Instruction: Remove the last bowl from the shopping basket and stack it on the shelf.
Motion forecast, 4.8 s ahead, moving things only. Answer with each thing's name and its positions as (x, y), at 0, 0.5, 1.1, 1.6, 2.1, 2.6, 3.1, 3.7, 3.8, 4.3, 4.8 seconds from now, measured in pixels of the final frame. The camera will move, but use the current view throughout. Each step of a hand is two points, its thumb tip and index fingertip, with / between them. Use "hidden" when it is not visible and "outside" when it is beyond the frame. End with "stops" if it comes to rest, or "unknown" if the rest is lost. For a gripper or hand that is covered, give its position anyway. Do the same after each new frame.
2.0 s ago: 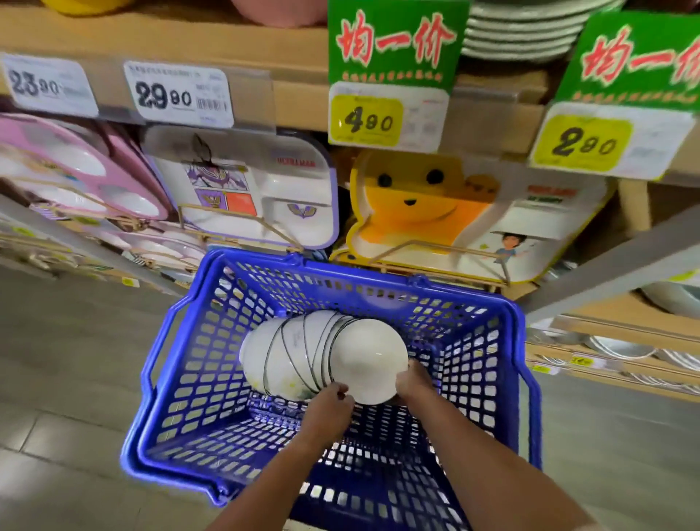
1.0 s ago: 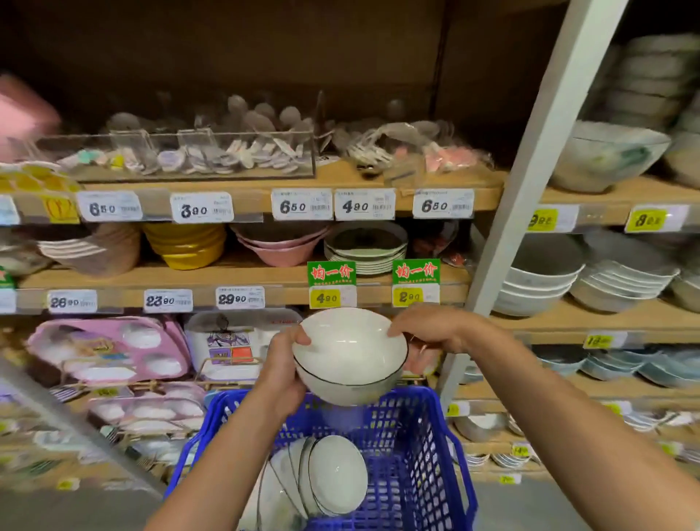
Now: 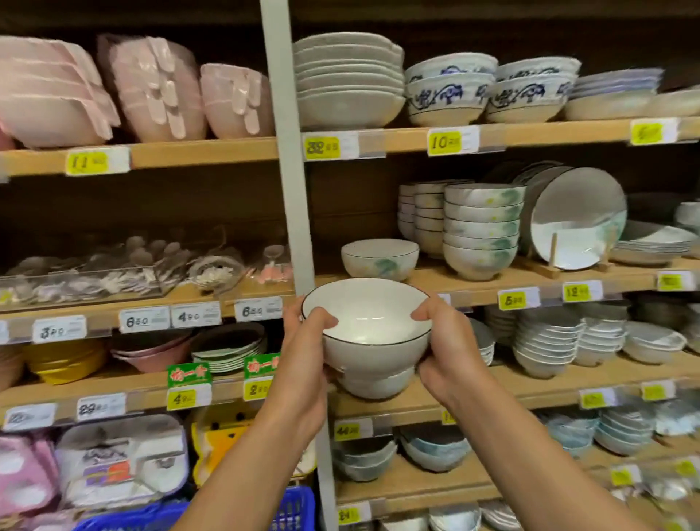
white floral bowl with dark rim: (366, 327) (448, 298) (432, 243) (427, 222) (430, 216) (393, 217) (378, 242) stops
left hand: (332, 321)/(326, 291) (418, 289)/(399, 265) (473, 261)/(387, 218) (454, 219)/(384, 197) (388, 190)/(371, 180) (366, 195)/(347, 200) (349, 234)/(331, 232) (353, 231)/(335, 225) (355, 228)/(335, 223) (349, 232)/(344, 234) (347, 235)/(348, 238)
right hand: (412, 321)/(398, 291) (487, 291)/(466, 261) (464, 238)/(445, 222) (451, 194)/(426, 196) (447, 195)/(438, 196) (416, 199)/(406, 204) (404, 233)/(394, 226) (407, 236)/(395, 232) (409, 234)/(397, 231) (406, 232)/(399, 234) (417, 213)/(406, 226)

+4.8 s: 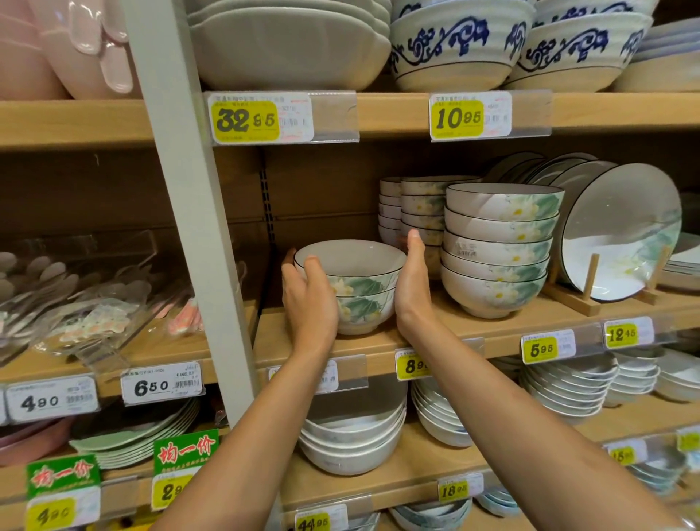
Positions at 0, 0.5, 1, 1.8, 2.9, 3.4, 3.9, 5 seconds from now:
white floral bowl with dark rim: (359, 312) (357, 311) (354, 309) (336, 301) stops
left hand: (307, 259)/(311, 260) (301, 254)/(310, 258) (305, 252)/(312, 257) (136, 501)/(226, 468) outside outside outside outside
right hand: (411, 227)/(392, 240) (401, 240)/(376, 251) (401, 248)/(378, 248) (380, 399)/(368, 369) outside outside outside (9, 502)/outside

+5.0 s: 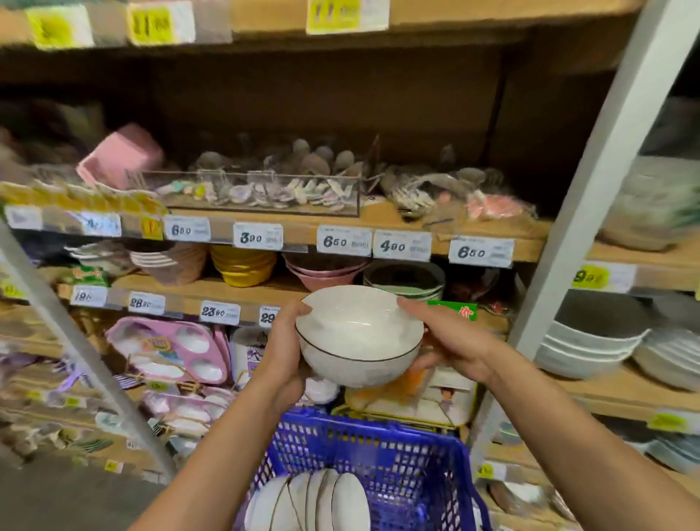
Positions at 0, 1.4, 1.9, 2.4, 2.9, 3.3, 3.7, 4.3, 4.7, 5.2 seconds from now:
white floral bowl with dark rim: (359, 334) outside outside outside outside outside outside outside outside outside
left hand: (311, 311)/(333, 309) outside outside outside outside outside outside outside outside outside
right hand: (395, 302)/(382, 319) outside outside outside outside outside outside outside outside outside

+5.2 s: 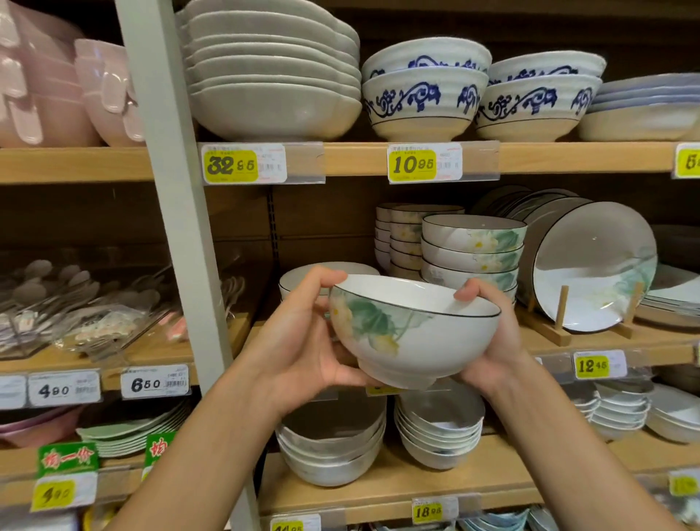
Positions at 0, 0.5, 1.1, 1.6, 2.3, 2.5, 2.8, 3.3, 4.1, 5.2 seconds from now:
white floral bowl with dark rim: (317, 275) (317, 275) (317, 275) (317, 275) (317, 275) (317, 275) (338, 293) (337, 295) (334, 297) (332, 299)
white floral bowl with dark rim: (413, 331) (392, 312) (385, 277) (348, 246) (330, 262) (332, 263) (331, 268) stops
white floral bowl with dark rim: (288, 312) (288, 312) (288, 312) (288, 312) (288, 312) (288, 312) (334, 327) stops
left hand: (356, 283)/(385, 293) (350, 276)/(363, 273) (342, 257)/(326, 231) (311, 232)/(322, 233) (292, 239)/(307, 251) (295, 242)/(312, 253) (295, 247)/(312, 258) (288, 251)/(298, 259) (271, 260)/(285, 266) (273, 261)/(298, 286)
right hand: (452, 300)/(405, 290) (462, 274)/(422, 273) (435, 242)/(399, 240) (393, 216)/(379, 219) (370, 234)/(350, 246) (374, 234)/(351, 248) (377, 252)/(351, 264) (374, 252)/(353, 265) (363, 246)/(347, 267) (359, 245)/(364, 264)

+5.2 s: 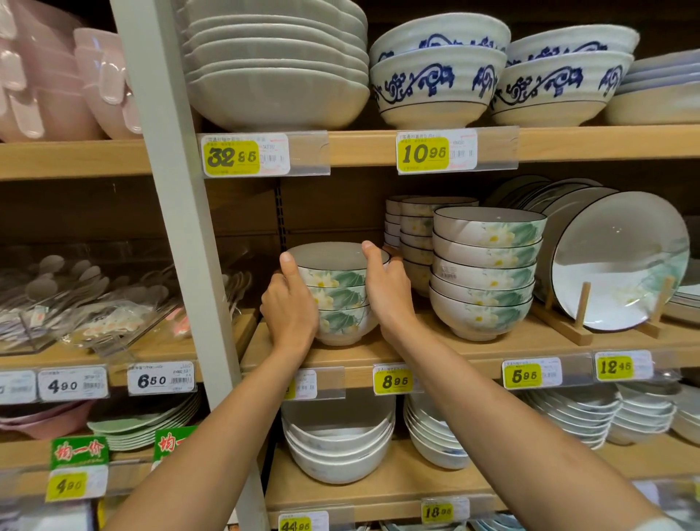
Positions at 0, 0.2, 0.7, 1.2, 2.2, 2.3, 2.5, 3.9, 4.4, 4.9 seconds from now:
white floral bowl with dark rim: (337, 297) (337, 297) (338, 294) (335, 279) (332, 252) (331, 251) (331, 249) (332, 242) stops
white floral bowl with dark rim: (334, 265) (333, 266) (334, 264) (331, 253) (330, 232) (329, 232) (330, 230) stops
white floral bowl with dark rim: (341, 325) (341, 325) (340, 322) (337, 306) (334, 272) (332, 270) (332, 269) (333, 259) stops
left hand: (278, 256)/(305, 282) (276, 257)/(305, 276) (296, 260)/(301, 268) (296, 251)/(284, 248) (303, 232)/(300, 227) (302, 231)/(298, 227) (301, 230)/(295, 225) (292, 241)/(287, 248) (307, 299)/(327, 299) outside
right hand: (367, 239)/(373, 259) (370, 236)/(366, 262) (380, 247)/(371, 263) (376, 240)/(375, 245) (368, 226)/(362, 229) (367, 227)/(361, 230) (366, 227)/(361, 229) (381, 232)/(378, 236) (361, 290)/(354, 284) (257, 500)/(236, 504)

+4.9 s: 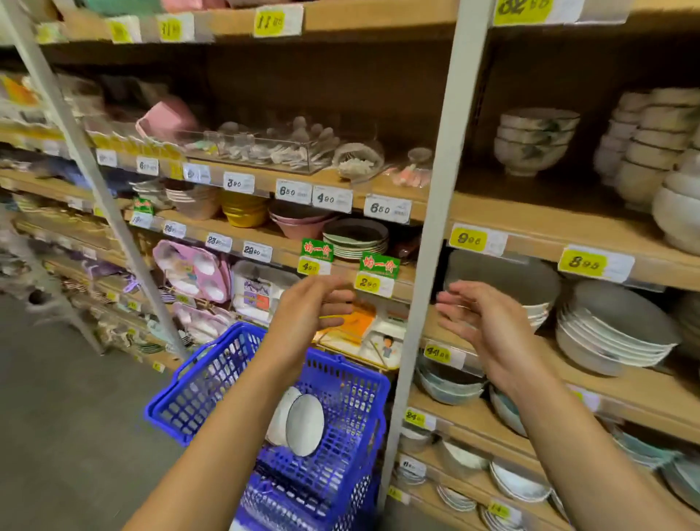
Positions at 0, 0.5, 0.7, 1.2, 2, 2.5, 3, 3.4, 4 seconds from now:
white floral bowl with dark rim: (305, 425) (305, 425) (305, 425) (305, 425) (309, 421) (304, 382) (288, 308) (303, 279) (436, 320)
left hand: (334, 282)/(348, 284) (244, 371)/(249, 381) (251, 368)/(254, 378) (283, 393)/(273, 390) (288, 409)/(290, 399) (281, 372)/(288, 365) (264, 311)/(277, 301) (276, 266)/(288, 271) (401, 283)/(420, 291)
right hand: (459, 292)/(448, 287) (321, 397)/(316, 405) (314, 404)/(310, 413) (316, 422)/(318, 422) (319, 435)/(330, 446) (327, 383)/(328, 388) (310, 302)/(312, 288) (334, 280)/(333, 257) (479, 299)/(459, 297)

